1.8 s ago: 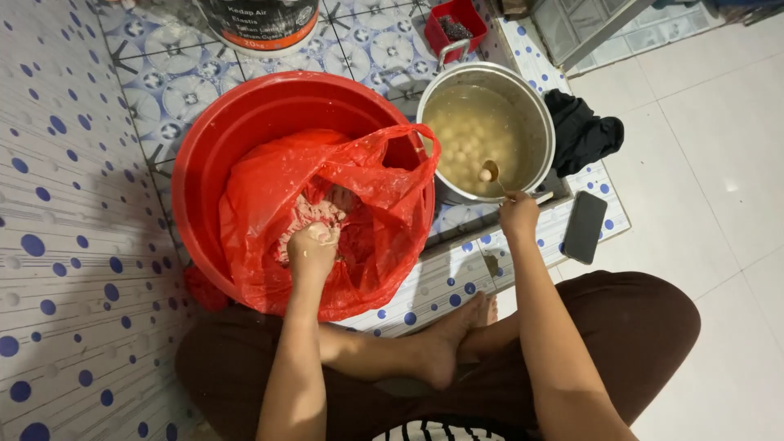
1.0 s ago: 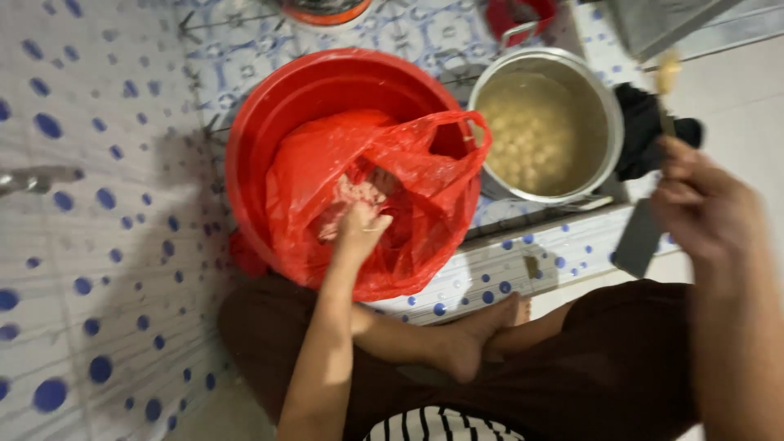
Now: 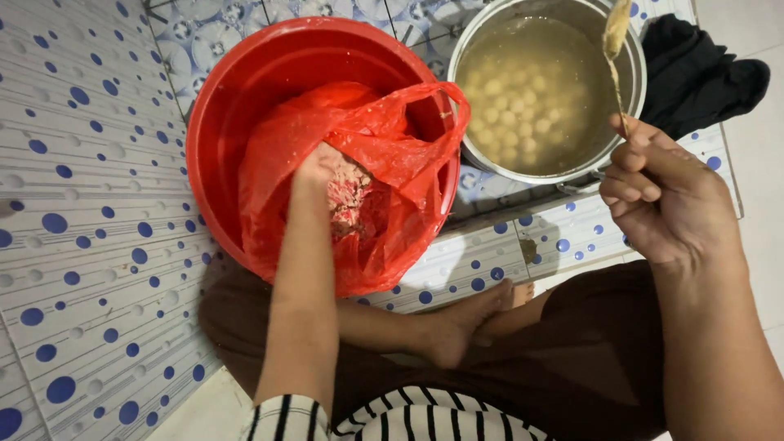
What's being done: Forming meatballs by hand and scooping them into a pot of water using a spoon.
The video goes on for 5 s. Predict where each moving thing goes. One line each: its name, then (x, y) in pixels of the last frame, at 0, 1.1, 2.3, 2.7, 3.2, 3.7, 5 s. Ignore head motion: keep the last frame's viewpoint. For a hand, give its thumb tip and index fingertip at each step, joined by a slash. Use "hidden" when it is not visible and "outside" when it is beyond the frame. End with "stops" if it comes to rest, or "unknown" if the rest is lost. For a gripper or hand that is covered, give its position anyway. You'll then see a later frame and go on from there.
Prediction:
gold long-handled spoon: (615, 74) (596, 63) (603, 63) (595, 63) (582, 77) (512, 89) (365, 122)
left hand: (322, 137)/(325, 135) (326, 180)/(338, 155) (320, 154)/(313, 155) (349, 211)/(346, 184) (313, 176)/(307, 195) (281, 163)/(283, 162) (337, 170)/(336, 161)
right hand: (636, 144)/(619, 117) (618, 135)/(603, 107) (624, 132)/(606, 109) (618, 131)/(601, 111) (603, 145)/(585, 120) (537, 139)/(531, 128) (393, 156)/(387, 143)

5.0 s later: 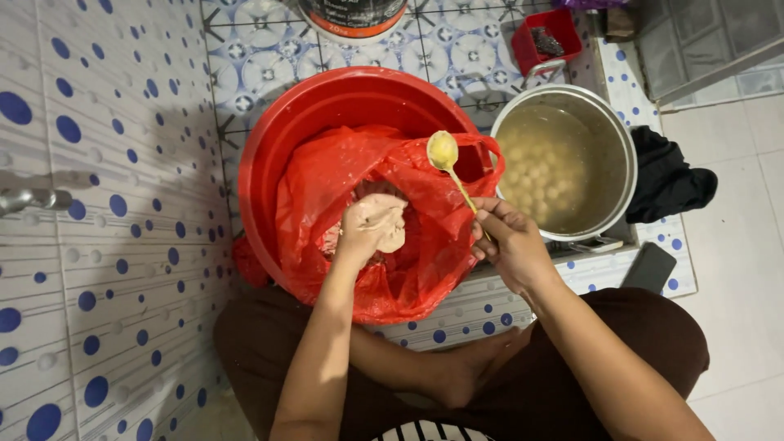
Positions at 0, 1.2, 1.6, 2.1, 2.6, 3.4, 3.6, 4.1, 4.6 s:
gold long-handled spoon: (456, 178) (454, 177) (450, 178) (447, 179) (445, 180) (442, 181) (439, 183) (413, 205) (423, 193)
left hand: (403, 213)/(402, 206) (406, 219)/(397, 213) (399, 213)/(383, 217) (402, 214)/(391, 208) (393, 230)/(387, 215) (400, 209)/(385, 214) (403, 210)/(398, 213) (407, 221)/(393, 219) (416, 207)/(410, 212)
right hand: (478, 212)/(469, 199) (476, 209)/(467, 199) (474, 210)/(465, 199) (472, 211)/(463, 201) (469, 212)/(460, 201) (467, 214)/(458, 203) (466, 217)/(456, 210) (454, 236)/(442, 221) (463, 228)/(449, 213)

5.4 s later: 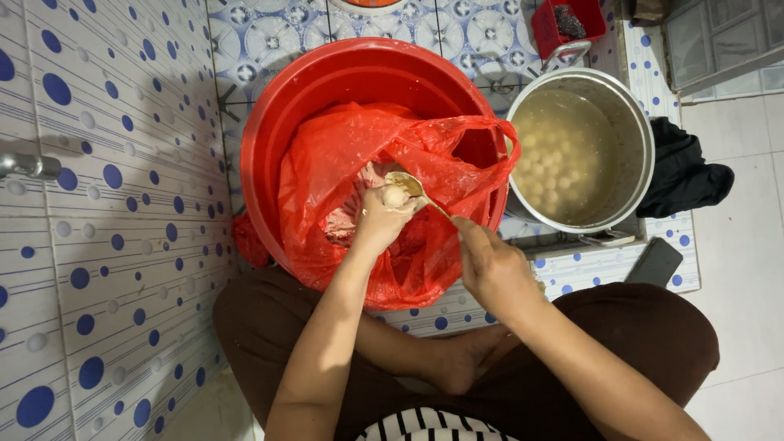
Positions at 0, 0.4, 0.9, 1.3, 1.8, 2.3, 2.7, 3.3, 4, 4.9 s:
gold long-handled spoon: (426, 200) (430, 214) (543, 167) (546, 179) (548, 183) (555, 183) (576, 175) (572, 170) (565, 188) (480, 203)
pale meatball: (394, 196) (404, 203) (529, 146) (532, 168) hidden hidden hidden hidden hidden hidden
pale meatball: hidden hidden hidden hidden hidden hidden hidden hidden (396, 226) (390, 205)
left hand: (420, 202)/(409, 201) (402, 205)/(399, 204) (407, 204)/(401, 207) (408, 206)/(400, 211) (405, 203)/(400, 205) (383, 216)/(371, 210) (375, 221)/(351, 195) (386, 227)/(384, 206) (409, 212)/(404, 195) (400, 190)/(402, 198)
right hand: (466, 236)/(453, 221) (465, 243)/(453, 236) (563, 206)/(556, 196) (557, 206)/(552, 198) (563, 207)/(557, 205) (570, 208)/(563, 202) (587, 205)/(579, 198) (586, 201)/(578, 194) (596, 221)/(583, 205) (509, 231)/(499, 219)

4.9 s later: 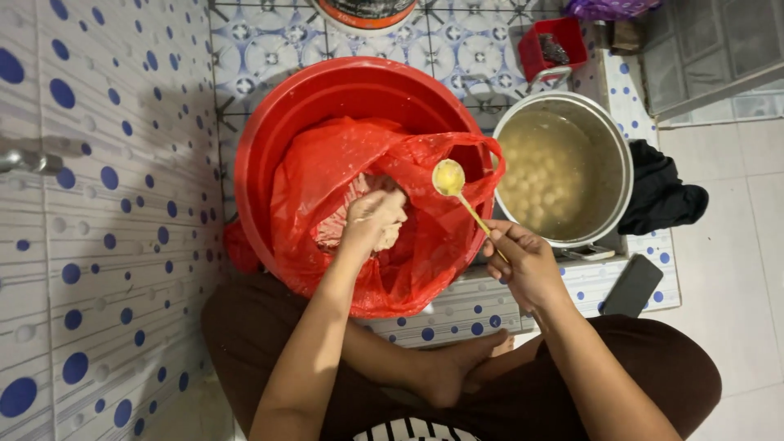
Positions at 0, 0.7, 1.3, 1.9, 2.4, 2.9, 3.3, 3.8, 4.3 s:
gold long-handled spoon: (467, 206) (462, 202) (462, 201) (461, 199) (460, 201) (434, 206) (419, 209) (413, 221) (513, 183)
pale meatball: (382, 208) (377, 206) (376, 210) (376, 204) (376, 206) (384, 208) (387, 212) (390, 211) (497, 163)
left hand: (392, 194)/(394, 203) (402, 203)/(385, 207) (400, 211)/(384, 216) (409, 215)/(399, 191) (410, 210)/(387, 216) (412, 218)/(402, 199) (409, 213)/(403, 215) (394, 215)/(392, 213) (400, 209)/(390, 213)
right hand: (494, 232)/(485, 221) (492, 228)/(481, 217) (491, 228)/(482, 218) (491, 227)/(480, 217) (488, 227)/(478, 218) (468, 240)/(457, 226) (455, 245)/(443, 230) (448, 249)/(436, 241) (535, 220)/(530, 211)

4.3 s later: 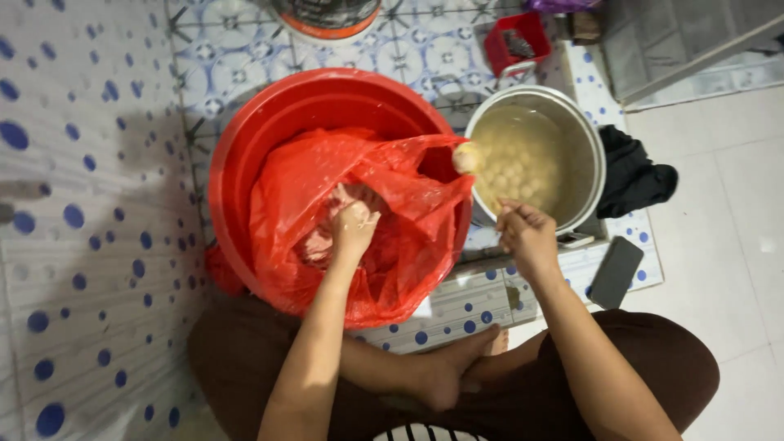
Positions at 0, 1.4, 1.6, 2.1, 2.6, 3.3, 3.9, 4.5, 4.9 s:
gold long-handled spoon: (481, 179) (531, 188) (494, 217) (458, 253) (452, 249) (446, 242) (444, 233) (442, 232) (439, 224)
pale meatball: hidden (369, 243) (363, 239) (340, 235) (358, 239) (353, 235) (354, 222) stops
left hand: (378, 215)/(368, 220) (364, 220)/(369, 232) (370, 223)/(360, 215) (375, 239)/(358, 233) (381, 231)/(374, 227) (365, 226)/(366, 226) (386, 224)/(368, 234) (379, 228)/(368, 238) (384, 228)/(379, 219)
right hand: (507, 212)/(501, 204) (549, 225)/(541, 213) (523, 250)/(513, 239) (490, 282)/(478, 271) (480, 277)/(471, 266) (473, 267)/(462, 256) (469, 260)/(459, 248) stops

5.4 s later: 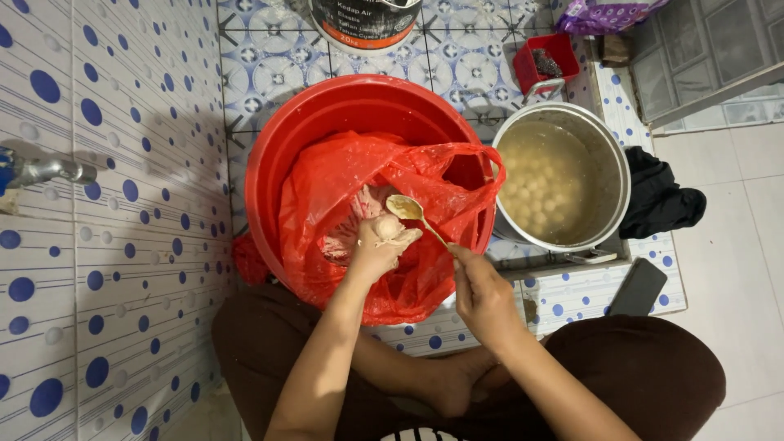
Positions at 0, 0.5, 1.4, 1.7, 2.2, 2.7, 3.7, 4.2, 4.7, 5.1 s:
gold long-handled spoon: (425, 223) (418, 234) (549, 215) (577, 212) (561, 209) (564, 194) (442, 235) (438, 226) stops
pale meatball: (387, 227) (393, 224) (538, 204) hidden hidden hidden hidden hidden hidden hidden
pale meatball: hidden hidden hidden hidden hidden (378, 248) (343, 238) (353, 231) stops
left hand: (417, 231)/(401, 236) (400, 230)/(397, 227) (400, 223)/(393, 229) (404, 237)/(397, 229) (378, 250)/(371, 238) (384, 233)/(389, 232) (377, 237)/(359, 243) (385, 231)/(375, 225) (383, 235)/(366, 235) (385, 237)/(378, 230)
right hand: (459, 262)/(448, 247) (449, 269)/(437, 255) (559, 241)/(556, 233) (577, 241)/(576, 232) (564, 238)/(562, 230) (571, 235)/(564, 222) (473, 264)/(463, 249) (467, 252)/(456, 238) stops

